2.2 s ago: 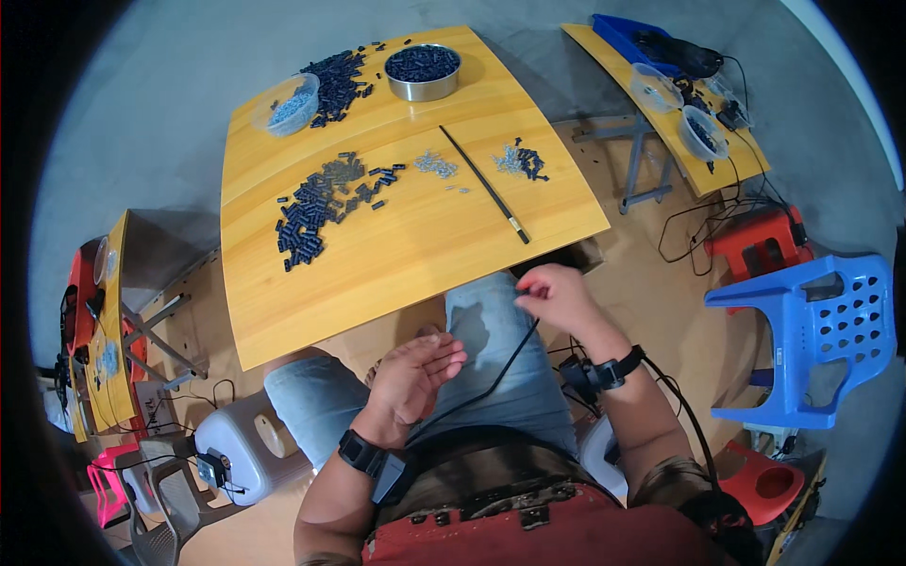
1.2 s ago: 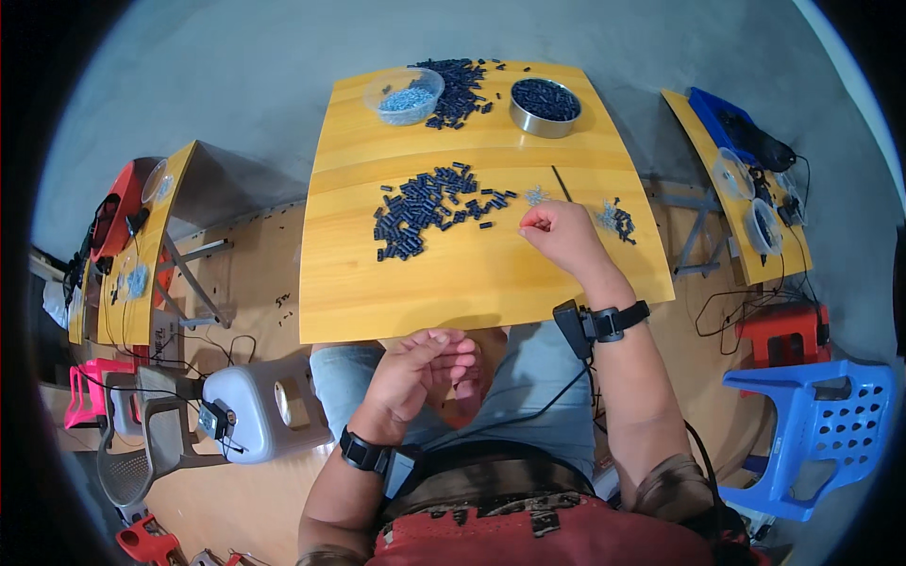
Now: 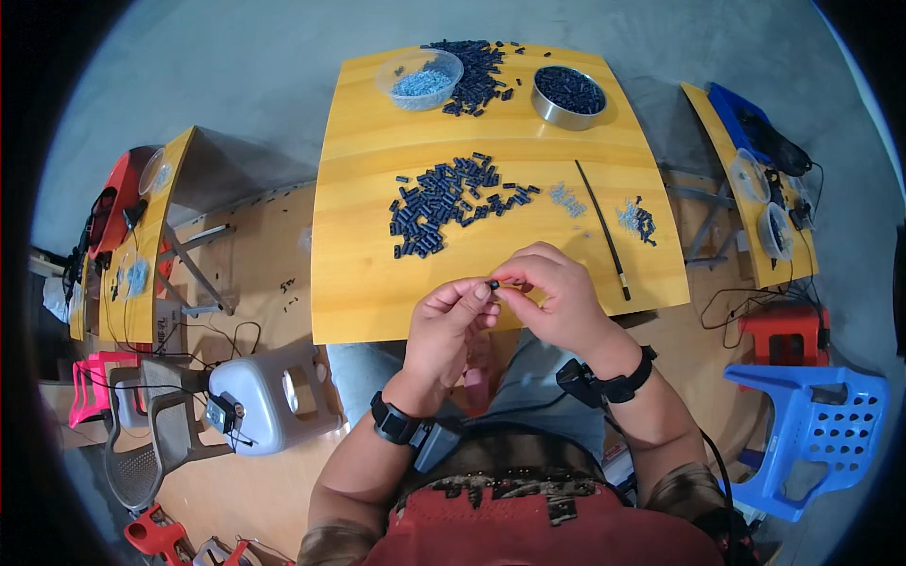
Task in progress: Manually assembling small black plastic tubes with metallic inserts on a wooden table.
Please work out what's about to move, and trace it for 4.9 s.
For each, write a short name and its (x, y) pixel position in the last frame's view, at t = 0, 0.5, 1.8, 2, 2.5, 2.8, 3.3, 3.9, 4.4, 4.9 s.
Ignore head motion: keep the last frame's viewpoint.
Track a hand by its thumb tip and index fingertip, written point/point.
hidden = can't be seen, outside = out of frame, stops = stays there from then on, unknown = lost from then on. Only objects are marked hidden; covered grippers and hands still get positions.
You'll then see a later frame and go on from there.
small black plastic tube: (493, 284) (501, 303) (506, 305) (500, 302) (489, 287) (495, 293) (497, 311) (518, 338) (517, 343) (520, 347)
tiny metal spring insert: (575, 226) (575, 226) (575, 226) (575, 226) (562, 238) (556, 254) (544, 286) (523, 339) hidden hidden
left hand: (474, 291)/(486, 287) (485, 310)/(497, 305) (491, 311)/(498, 312) (489, 307)/(497, 309) (481, 295)/(487, 294) (486, 299)/(491, 298) (489, 317)/(492, 313) (509, 345)/(512, 337) (512, 352)/(508, 342) (512, 355)/(510, 347)
right hand: (506, 295)/(501, 281) (515, 306)/(515, 298) (594, 238)/(596, 235) (584, 230)/(584, 229) (566, 243)/(570, 246) (508, 314)/(512, 306) (510, 326)/(511, 320) (534, 342)/(533, 335) (533, 347)/(531, 340) (528, 349)/(528, 345)

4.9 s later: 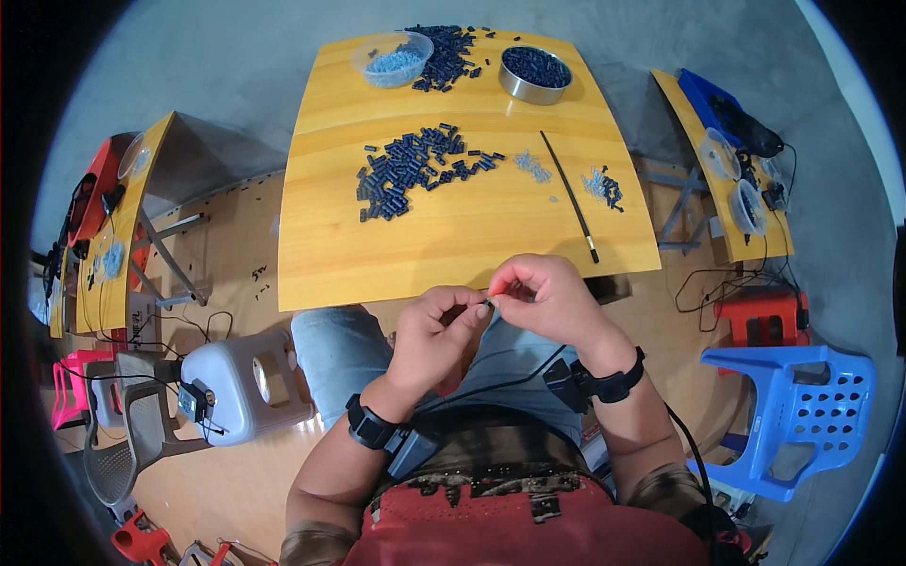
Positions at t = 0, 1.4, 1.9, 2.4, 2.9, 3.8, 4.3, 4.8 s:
small black plastic tube: (487, 303) (477, 293) (465, 283) (456, 281) (456, 277) (460, 277) (470, 289) (474, 299)
tiny metal spring insert: hidden (475, 293) (494, 247) (502, 223) (499, 224) (484, 245) (472, 283) (475, 293)
left hand: (480, 314)/(478, 306) (474, 303)/(472, 296) (460, 292)/(464, 287) (449, 289)/(451, 285) (450, 286)/(452, 281) (451, 286)/(456, 277) (467, 305)/(465, 295) (471, 312)/(467, 302)
right hand: (495, 304)/(495, 300) (489, 295)/(485, 289) (498, 252)/(499, 248) (507, 228)/(504, 217) (503, 231)/(506, 223) (489, 245)/(489, 242) (486, 290)/(485, 280) (488, 298)/(491, 292)

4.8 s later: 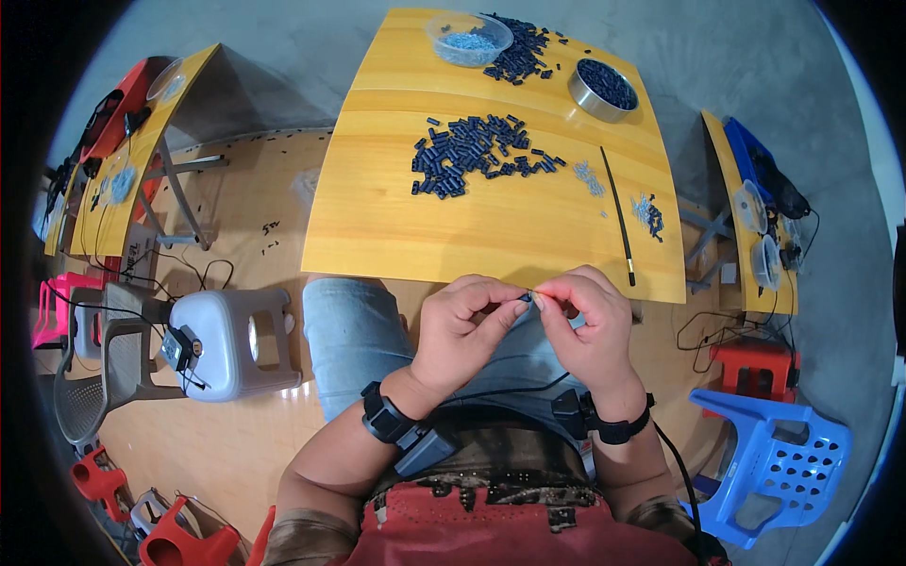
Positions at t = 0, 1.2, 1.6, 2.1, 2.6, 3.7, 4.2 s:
small black plastic tube: (525, 299) (498, 284) (512, 299) (519, 299) (519, 303) (521, 288) (502, 250)
left hand: (521, 312)/(516, 300) (487, 284)/(497, 274) (492, 293)/(504, 287) (501, 304)/(511, 295) (509, 307)/(519, 303) (512, 290)/(517, 297) (493, 254)/(499, 256)
right hand: (541, 301)/(546, 295) (528, 310)/(531, 303) (527, 302)/(530, 298) (531, 302)/(537, 299) (529, 319)/(529, 302) (619, 259)/(630, 260) (624, 257)/(631, 257)

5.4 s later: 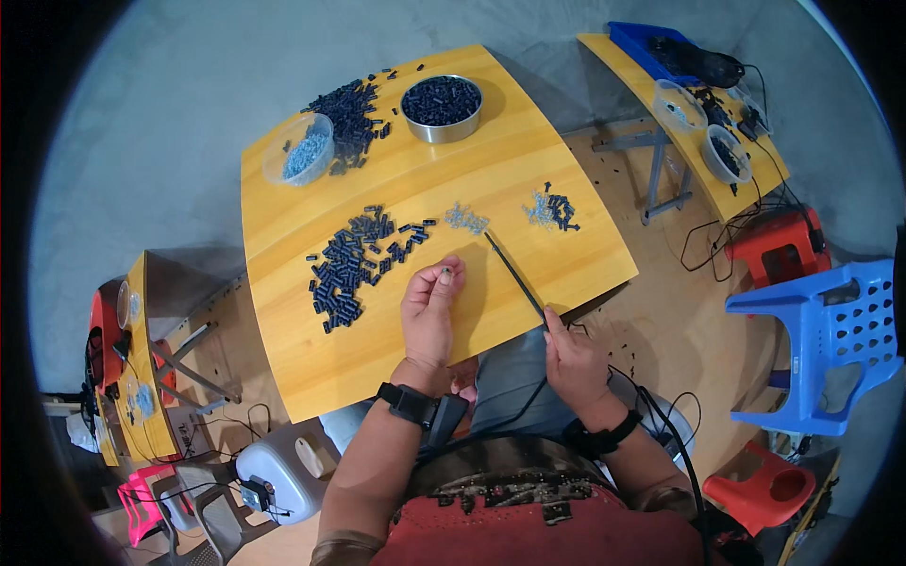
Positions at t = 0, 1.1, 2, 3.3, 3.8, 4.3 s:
long thin black brush: (527, 290) (520, 303) (542, 282) (545, 269) (539, 270) (537, 274)
tiny metal spring insert: (496, 245) (496, 245) (511, 236) (503, 225) stops
right hand: (549, 341)/(549, 313) (545, 345)/(544, 318) (561, 328)/(563, 301) (561, 319)/(565, 291) (558, 316)/(559, 289) (555, 322)/(557, 296)

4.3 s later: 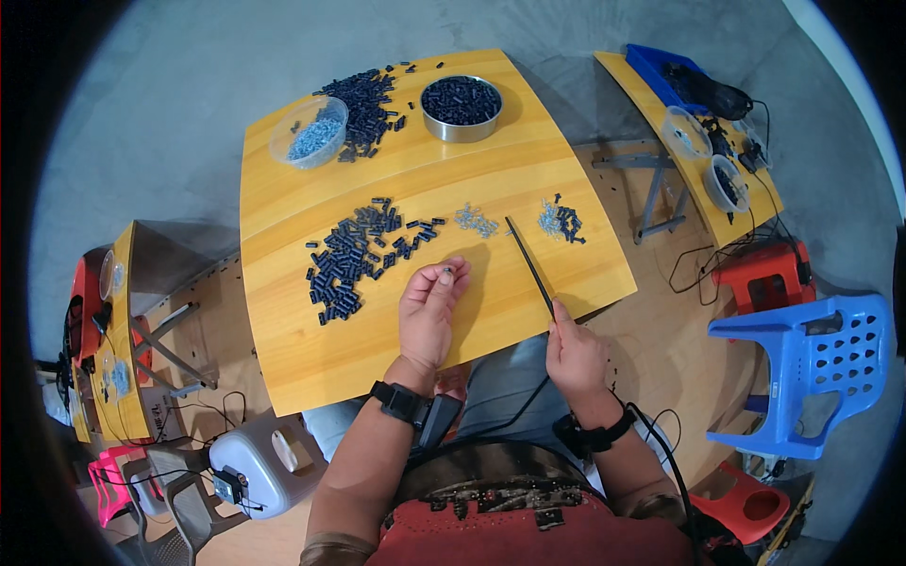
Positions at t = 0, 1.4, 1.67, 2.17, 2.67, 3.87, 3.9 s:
small black plastic tube: (447, 269) (459, 265) (455, 265) (439, 273) (409, 294) (406, 301) (405, 303)
long thin black brush: (541, 283) (439, 241) stops
left hand: (444, 278)/(450, 270) (454, 273)/(460, 265) (448, 274)/(454, 268) (438, 279)/(445, 276) (405, 302)/(410, 299) (398, 310)/(405, 305) (398, 310)/(405, 305)
right hand: (553, 332)/(557, 306) (689, 394)/(661, 410) (691, 490)/(663, 503) outside outside (470, 254)/(473, 249) (473, 252)/(475, 247)

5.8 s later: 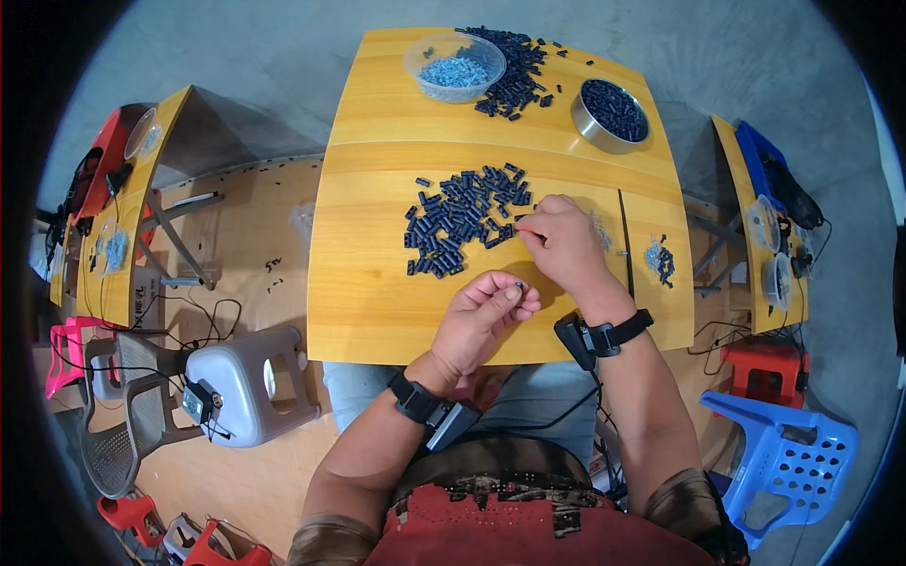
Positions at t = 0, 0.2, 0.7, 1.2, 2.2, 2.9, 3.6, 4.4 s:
small black plastic tube: hidden (517, 284) (515, 284) (538, 345) (543, 419) (536, 415) (535, 413) (527, 419)
small black plastic tube: hidden hidden (549, 242) (563, 327) (554, 417) (544, 411) (542, 406) (535, 418)
right hand: (529, 233)/(526, 233) (526, 236)/(524, 238) (544, 254)/(553, 250) (564, 336)/(564, 317) (561, 422)/(560, 408) (549, 419)/(550, 408) (548, 412)/(551, 400) (544, 420)/(544, 410)

